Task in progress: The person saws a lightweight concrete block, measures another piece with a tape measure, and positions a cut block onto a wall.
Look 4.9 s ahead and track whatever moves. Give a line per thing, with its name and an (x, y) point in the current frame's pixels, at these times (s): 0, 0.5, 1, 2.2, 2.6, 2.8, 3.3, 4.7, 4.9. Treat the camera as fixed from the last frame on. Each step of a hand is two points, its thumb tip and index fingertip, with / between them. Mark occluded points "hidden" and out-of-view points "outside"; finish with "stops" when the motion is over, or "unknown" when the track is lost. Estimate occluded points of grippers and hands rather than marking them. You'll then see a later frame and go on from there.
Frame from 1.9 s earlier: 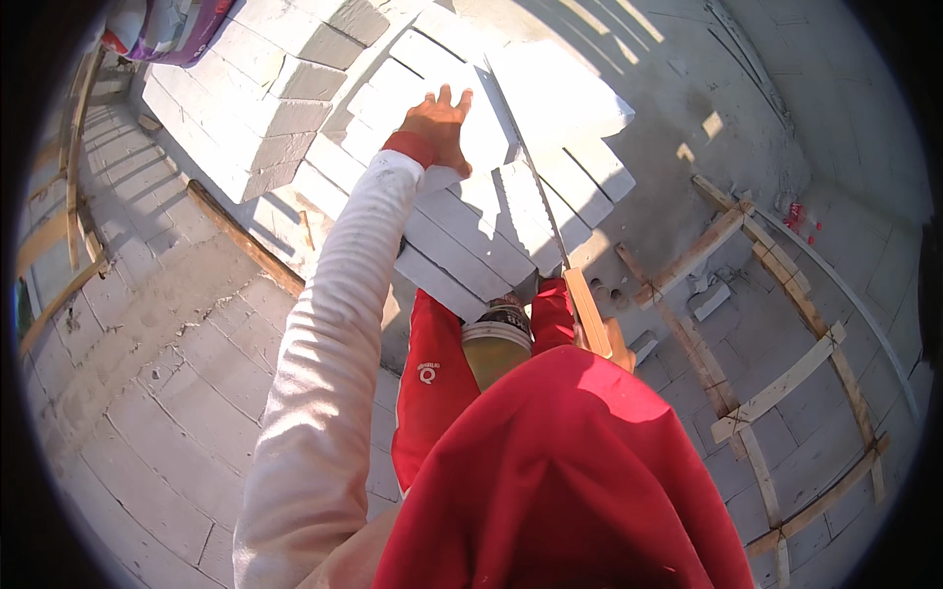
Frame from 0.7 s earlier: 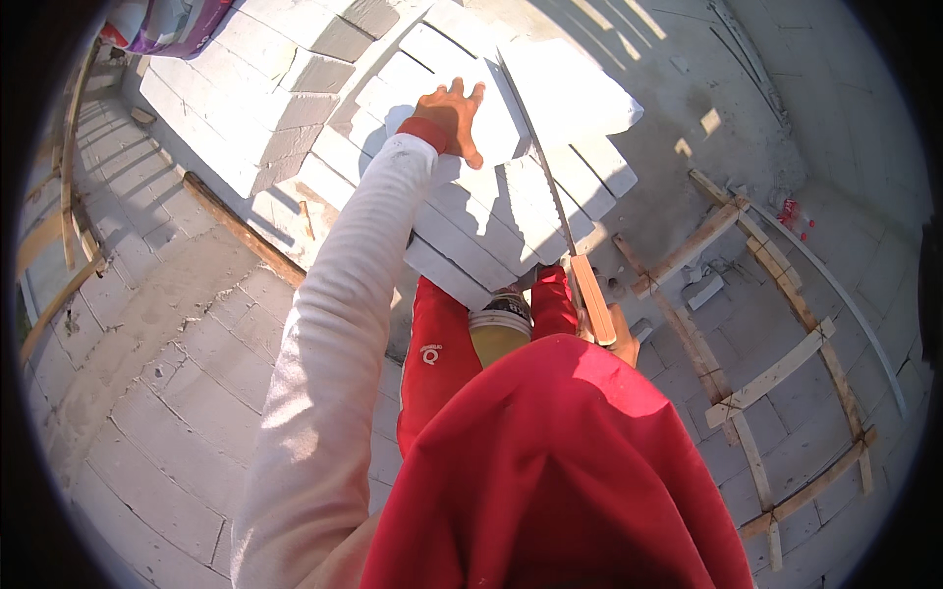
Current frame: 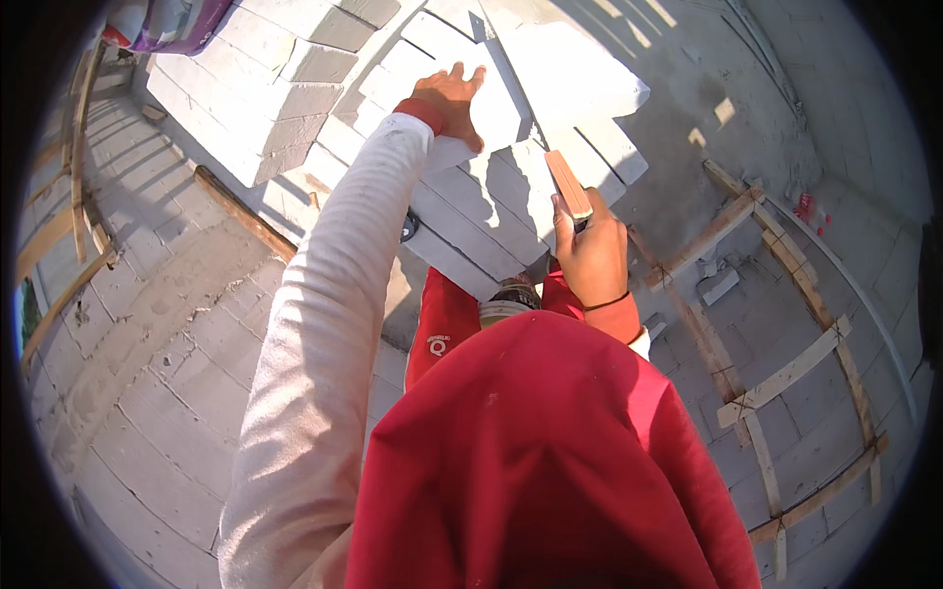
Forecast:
hand saw with orange handle: (542, 140) (558, 206) (582, 236) (537, 168) (531, 140) (567, 210) (552, 178) (535, 113) (563, 202)
white lightweight concrete block: (491, 99) (484, 103) (502, 100) (471, 97) (479, 96) (488, 92) (484, 91) (475, 83) (477, 81)
left hand: (472, 149)/(479, 70) (461, 150)/(471, 70) (469, 144)/(482, 65) (447, 137)/(461, 62) (455, 143)/(468, 66) (463, 139)/(481, 60) (457, 129)/(474, 57) (447, 112)/(470, 53) (444, 104)/(470, 48)
right hand: (556, 222)/(574, 227) (578, 299)/(591, 300) (576, 305)/(585, 293) (552, 261)/(568, 254) (545, 236)/(561, 231) (571, 292)/(582, 286) (564, 268)/(579, 268) (552, 216)/(563, 212) (573, 270)/(574, 261)

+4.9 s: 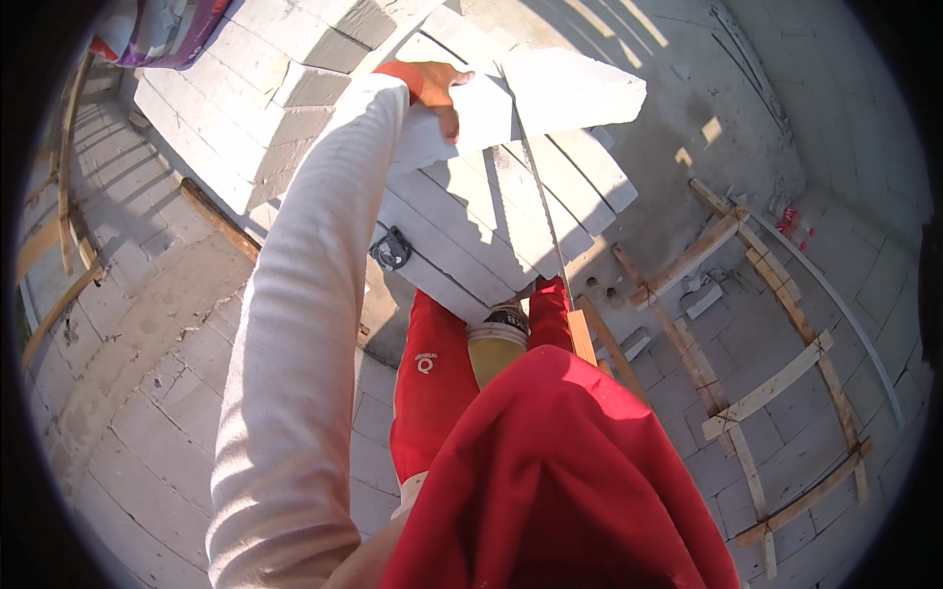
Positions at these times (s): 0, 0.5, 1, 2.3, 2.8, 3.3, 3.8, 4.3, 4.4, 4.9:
hand saw with orange handle: (554, 239) (549, 234) (530, 199) (518, 183) (523, 166) (544, 246) (535, 204) (534, 209) (539, 254) (559, 297)
white lightweight concrete block: (469, 112) (465, 109) (465, 127) (445, 155) (466, 138) (462, 170) stops
left hand: (437, 137)/(462, 76) (432, 138)/(459, 77) (451, 169)/(463, 91) (471, 188)/(480, 126) (477, 151)/(464, 83) (498, 183)/(478, 117) (497, 186)/(472, 120) stops
right hand: (563, 304)/(564, 295) (558, 304)/(560, 297) (553, 286)/(563, 281) (535, 263)/(541, 262) (533, 227)/(540, 231) (555, 334)/(561, 336) (545, 304)/(553, 306) (543, 308)/(549, 307) (556, 347)/(561, 345) (559, 358)/(566, 358)

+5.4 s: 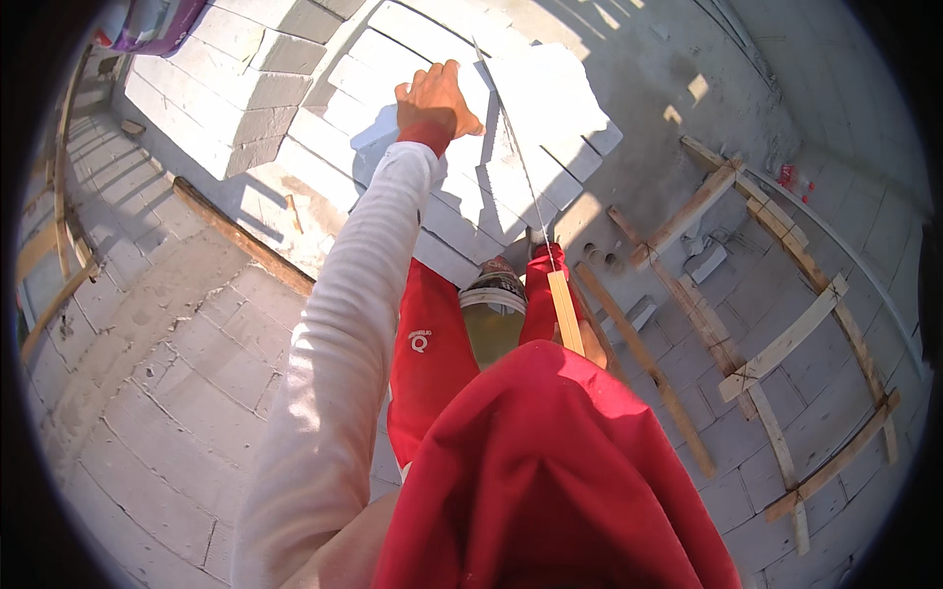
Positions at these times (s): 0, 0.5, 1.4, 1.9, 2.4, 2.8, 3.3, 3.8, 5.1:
hand saw with orange handle: (536, 209) (526, 164) (529, 157) (526, 152) (528, 185) (574, 213) (634, 190) (485, 48) (485, 48)
white lightweight concrete block: (439, 115) (442, 117) (448, 120) (445, 116) (433, 123) (435, 138) (413, 168) (312, 303) (795, 231)
left hand: (477, 132)/(449, 72) (483, 132)/(454, 71) (483, 127)/(459, 69) (479, 127)/(457, 72) (472, 127)/(442, 70) (473, 144)/(446, 88) (415, 214)/(341, 179) (309, 319)/(260, 303) (800, 313)/(762, 239)
right hand: (538, 256)/(546, 252) (541, 248)/(542, 240) (537, 226)/(540, 219) (534, 242)/(542, 236) (537, 275)/(547, 268) (571, 315)/(576, 313) (584, 294)/(593, 296) (453, 264)/(471, 226) (801, 292)/(778, 261)

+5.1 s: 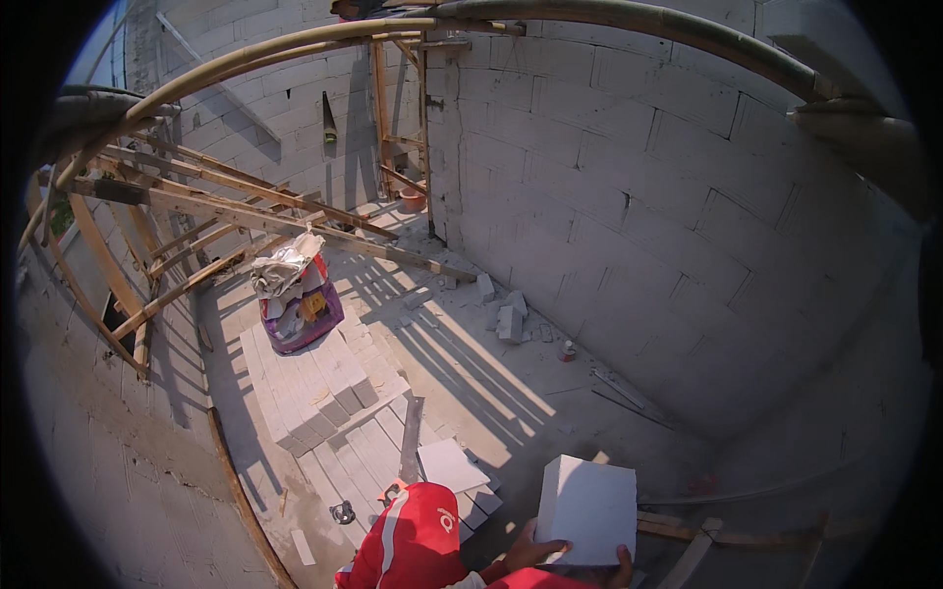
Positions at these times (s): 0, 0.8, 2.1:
white lightweight concrete block: (588, 509) (581, 392) (404, 110)
left hand: (574, 541)/(555, 521) (564, 426)/(552, 411) (426, 138)/(387, 140)
right hand: (624, 544)/(610, 538) (674, 449)/(669, 450) (601, 325)/(600, 324)

